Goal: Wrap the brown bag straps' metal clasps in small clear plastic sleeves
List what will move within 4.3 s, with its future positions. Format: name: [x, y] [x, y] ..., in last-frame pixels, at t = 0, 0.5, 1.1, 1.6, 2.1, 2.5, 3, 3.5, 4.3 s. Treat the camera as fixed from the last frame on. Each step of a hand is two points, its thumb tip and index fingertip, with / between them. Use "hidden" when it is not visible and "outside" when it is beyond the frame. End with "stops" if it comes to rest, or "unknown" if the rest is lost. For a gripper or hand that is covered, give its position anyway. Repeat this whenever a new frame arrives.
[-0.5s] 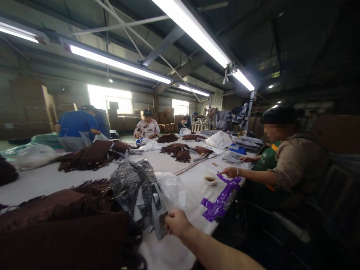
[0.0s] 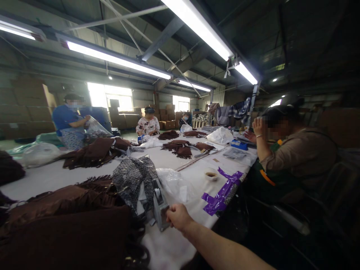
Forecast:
brown fringed bag with wrist strap: hidden [43, 268] [57, 269] [58, 269] [63, 264] [61, 266] [61, 268] outside outside
right hand: [168, 214]/[167, 216] [169, 215]/[168, 221] outside outside outside outside outside outside outside

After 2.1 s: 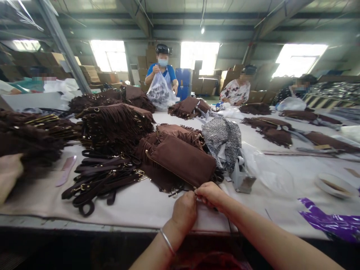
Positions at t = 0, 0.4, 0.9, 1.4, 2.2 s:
left hand: [192, 198]/[196, 200] [196, 194]/[198, 201] [200, 194]/[196, 200] [197, 195]/[199, 205] [196, 196]/[194, 204]
right hand: [196, 192]/[199, 197] [202, 196]/[201, 201] [201, 195]/[196, 199] [203, 195]/[199, 200] [193, 191]/[189, 196]

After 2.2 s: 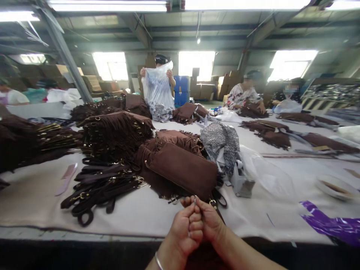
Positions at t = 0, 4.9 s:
brown fringed bag with wrist strap: [183, 170] [180, 154]
right hand: [192, 197]/[188, 202] [203, 199]/[203, 196]

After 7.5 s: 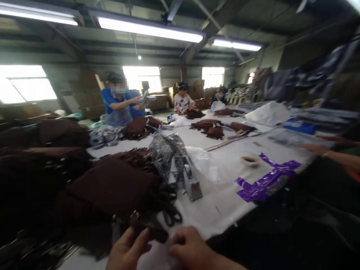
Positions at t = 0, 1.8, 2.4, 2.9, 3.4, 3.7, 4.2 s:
brown fringed bag with wrist strap: [110, 191] [120, 194] [107, 201] [110, 199] [111, 202] stops
left hand: [152, 227]/[154, 224] [142, 228]/[144, 231] [136, 236]/[142, 238] [129, 232]/[135, 228] unknown

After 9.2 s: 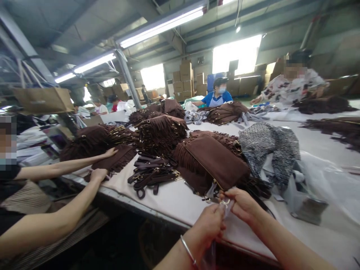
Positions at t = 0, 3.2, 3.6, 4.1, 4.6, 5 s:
long clear plastic sleeve: [220, 221] hidden [226, 206] [221, 211] [220, 209] [225, 214]
right hand: [222, 194]/[224, 190] [312, 217]/[314, 227] [233, 208]/[237, 219] [226, 208]/[230, 214] [226, 209]/[229, 216] [232, 217]/[229, 222]

